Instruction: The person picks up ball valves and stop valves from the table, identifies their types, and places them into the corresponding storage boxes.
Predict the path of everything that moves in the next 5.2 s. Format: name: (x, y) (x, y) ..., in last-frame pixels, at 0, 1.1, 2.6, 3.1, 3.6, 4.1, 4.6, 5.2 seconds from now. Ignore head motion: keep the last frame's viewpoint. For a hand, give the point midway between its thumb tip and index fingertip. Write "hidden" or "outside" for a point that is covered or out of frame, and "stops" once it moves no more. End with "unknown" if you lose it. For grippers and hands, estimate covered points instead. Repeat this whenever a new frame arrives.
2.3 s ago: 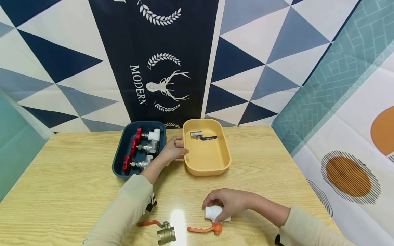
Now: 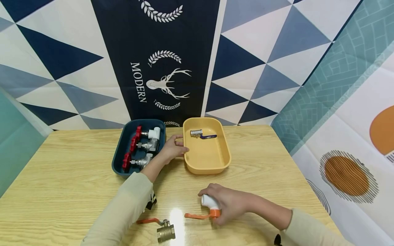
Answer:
white plastic ball valve with orange handle: (212, 207) (210, 190) (215, 171) (215, 169) (215, 166) (215, 164) (215, 161) (213, 157)
right hand: (213, 209) (210, 191) (217, 172) (217, 169) (217, 166) (216, 164) (217, 161) (215, 158)

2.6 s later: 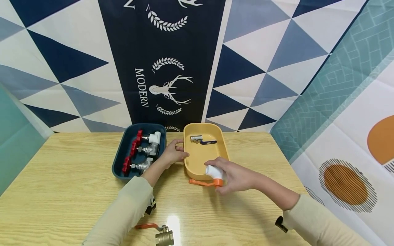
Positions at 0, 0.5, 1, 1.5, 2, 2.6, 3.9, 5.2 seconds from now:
white plastic ball valve with orange handle: (215, 176) (215, 174) (216, 171) (215, 169) (215, 166) (214, 163) (214, 158) (212, 154)
right hand: (217, 177) (217, 174) (217, 171) (216, 169) (217, 166) (216, 163) (216, 158) (216, 154)

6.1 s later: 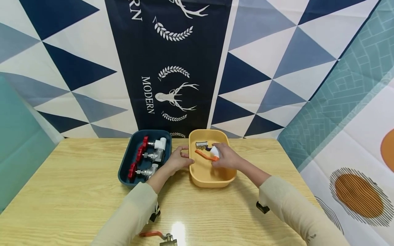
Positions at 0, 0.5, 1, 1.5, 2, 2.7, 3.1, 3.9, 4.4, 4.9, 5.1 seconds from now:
white plastic ball valve with orange handle: (214, 154) (213, 153) (213, 150) (212, 147) (212, 145) (211, 144) (210, 143) stops
right hand: (219, 154) (218, 152) (217, 151) (218, 146) (218, 144) (216, 143) stops

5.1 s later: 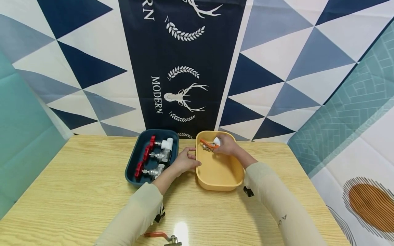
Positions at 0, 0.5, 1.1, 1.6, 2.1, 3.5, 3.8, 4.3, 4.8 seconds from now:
right hand: (222, 145) (222, 144) (222, 142) (222, 141) (225, 141) (224, 156) (220, 158) (215, 166) (209, 175)

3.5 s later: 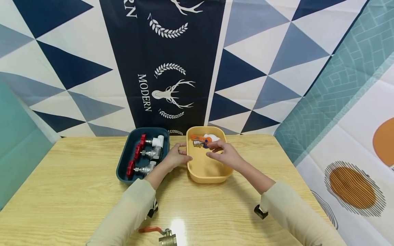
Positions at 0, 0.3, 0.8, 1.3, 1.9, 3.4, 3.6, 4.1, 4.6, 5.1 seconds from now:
right hand: (213, 150) (210, 152) (205, 159) (199, 169) (194, 180) (179, 217) (177, 223) (172, 233) (169, 240) (167, 241)

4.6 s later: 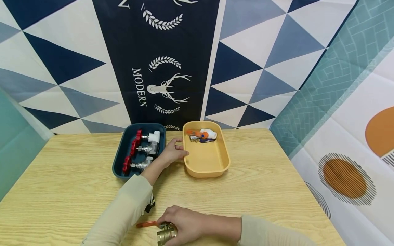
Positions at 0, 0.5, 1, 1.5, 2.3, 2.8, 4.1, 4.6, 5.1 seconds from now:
brass ball valve with red lever handle: (166, 232) (165, 233) (166, 233) (167, 233) (179, 215) (187, 205) (197, 189) (202, 181) (205, 175)
right hand: (167, 234) (165, 236) (165, 234) (166, 235) (180, 218) (188, 207) (198, 190) (202, 183) (205, 177)

